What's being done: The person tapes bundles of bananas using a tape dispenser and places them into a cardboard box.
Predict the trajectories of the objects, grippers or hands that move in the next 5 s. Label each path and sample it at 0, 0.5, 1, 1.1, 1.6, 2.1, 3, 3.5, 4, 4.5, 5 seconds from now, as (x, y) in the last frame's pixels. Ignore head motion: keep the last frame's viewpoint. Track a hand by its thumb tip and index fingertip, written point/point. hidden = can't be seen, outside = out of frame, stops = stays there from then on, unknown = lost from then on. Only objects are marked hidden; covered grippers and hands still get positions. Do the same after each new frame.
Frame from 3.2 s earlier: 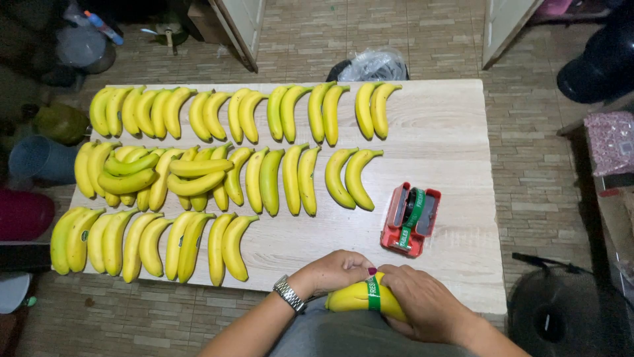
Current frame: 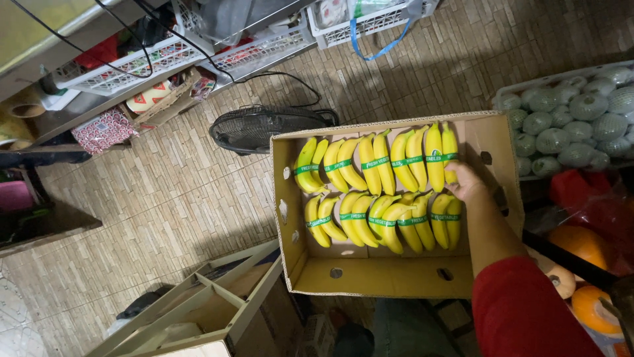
pair of yellow bananas: (441, 157) (427, 157) (427, 157) (427, 157) hidden hidden hidden hidden hidden hidden hidden
right hand: (442, 166)/(448, 161) (452, 169)/(456, 161) (368, 227)/(353, 218) (331, 249)/(320, 248) outside outside outside outside outside outside outside

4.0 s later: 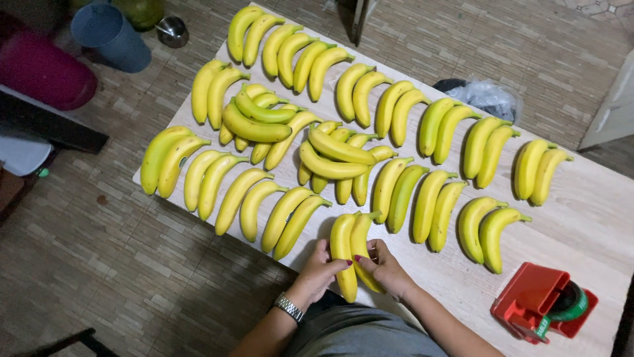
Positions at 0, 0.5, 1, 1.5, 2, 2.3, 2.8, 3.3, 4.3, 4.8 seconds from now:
pair of yellow bananas: (353, 252) (367, 254) (378, 255) (386, 255) (395, 272) (396, 276) (401, 279) (411, 278) outside (480, 336)
left hand: (349, 262)/(342, 244) (368, 252)/(365, 237) (386, 253)/(381, 238) (396, 252)/(391, 241) (396, 266)/(396, 248) (392, 250)/(394, 229) (403, 250)/(401, 231) (414, 251)/(405, 234) (527, 314)/(518, 320) outside
right hand: (358, 256)/(361, 251) (376, 253)/(372, 238) (385, 253)/(386, 242) (392, 255)/(399, 242) (391, 291)/(384, 279) (395, 290)/(385, 283) (399, 296)/(383, 286) (404, 297)/(393, 277) outside (488, 351)/(475, 326)

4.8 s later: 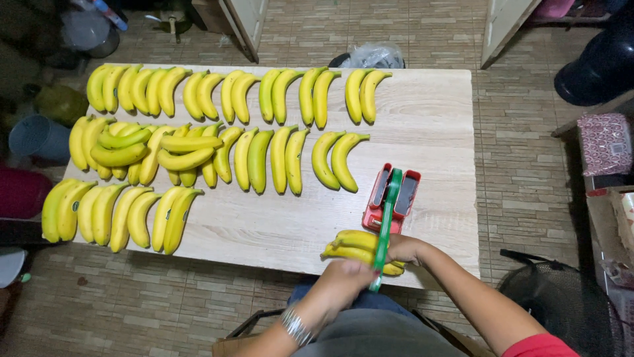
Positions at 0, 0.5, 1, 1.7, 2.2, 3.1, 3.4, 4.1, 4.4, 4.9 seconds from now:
pair of yellow bananas: (365, 253) (362, 258) (363, 261) (366, 266) (373, 270) (370, 270) (369, 267) (359, 289) (353, 289) (337, 276)
left hand: (376, 274)/(367, 284) (349, 306)/(349, 313) (344, 282)/(343, 290) (339, 268)/(340, 243) (334, 240)/(364, 256) (383, 246)/(380, 245) (379, 247)/(378, 246) (363, 267)/(355, 278) (359, 270)/(359, 272) (342, 259)/(345, 263)
right hand: (376, 263)/(370, 248) (374, 273)/(364, 265) (376, 276)/(363, 273) (372, 281)/(365, 263) (382, 285)/(373, 268) (381, 287)/(373, 270) (377, 284)/(369, 268) (384, 300)/(373, 278) (378, 301)/(367, 275) (366, 290)/(356, 263)

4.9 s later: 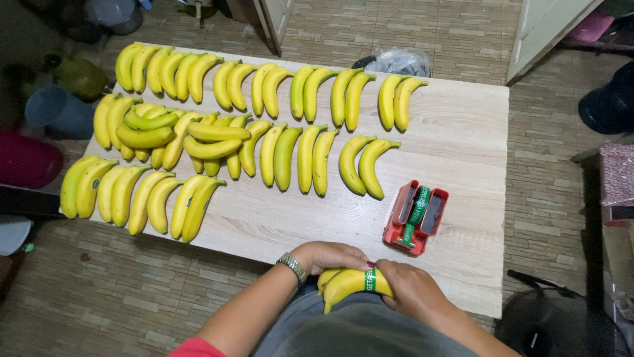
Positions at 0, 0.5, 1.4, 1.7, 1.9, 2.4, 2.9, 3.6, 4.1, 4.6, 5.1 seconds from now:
pair of yellow bananas: (360, 284) (349, 266) (347, 256) (350, 254) (355, 254) (359, 255) stops
left hand: (368, 267)/(369, 271) (359, 249)/(364, 251) (351, 243)/(364, 244) (342, 246)/(368, 237) (348, 243)/(360, 242) (349, 233)/(349, 235) (361, 239)/(364, 236) (358, 245)/(363, 242) (356, 240)/(377, 239) (365, 244)/(360, 241) (363, 232)/(367, 236)
right hand: (386, 301)/(379, 272) (374, 276)/(368, 249) (357, 269)/(358, 243) (359, 272)/(368, 245) (360, 271)/(373, 246) (362, 268)/(375, 244) (360, 268)/(377, 244) (363, 267)/(376, 243) stops

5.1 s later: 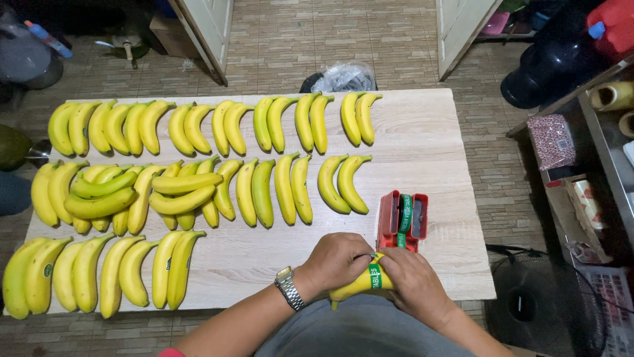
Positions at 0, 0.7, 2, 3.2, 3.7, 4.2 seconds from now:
pair of yellow bananas: (369, 278) (365, 278) (405, 281) outside outside outside
left hand: (367, 256)/(371, 259) (363, 263)/(370, 265) (318, 283)/(331, 280) unknown
right hand: (373, 288)/(380, 258) (384, 282)/(376, 259) (406, 299)/(400, 271) outside outside outside

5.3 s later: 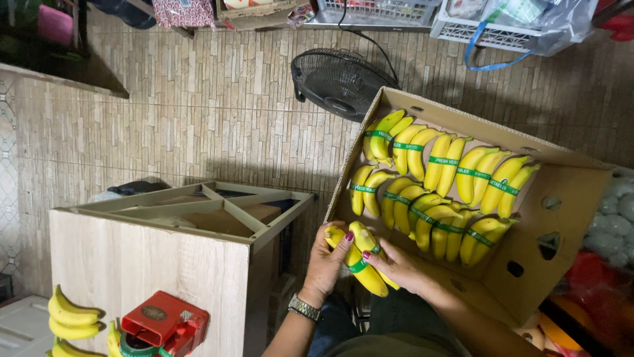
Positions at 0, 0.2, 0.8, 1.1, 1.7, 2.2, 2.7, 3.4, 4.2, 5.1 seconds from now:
pair of yellow bananas: (363, 260) (379, 244) (457, 186) (436, 170) (435, 161) (435, 157) (386, 234) (294, 319) outside outside
left hand: (350, 238)/(347, 226) (359, 232)/(343, 208) (328, 295)/(326, 286) (314, 308)/(316, 301) (320, 329)/(320, 307) (311, 314)/(313, 311) (330, 284)/(333, 268) (279, 341)/(278, 338) outside outside
right hand: (365, 253)/(364, 236) (384, 234)/(369, 258) (451, 191)/(431, 190) (443, 167)/(447, 171) (411, 166)/(455, 167) (408, 170)/(448, 164) (409, 247)/(362, 243) (318, 339)/(299, 326) outside outside

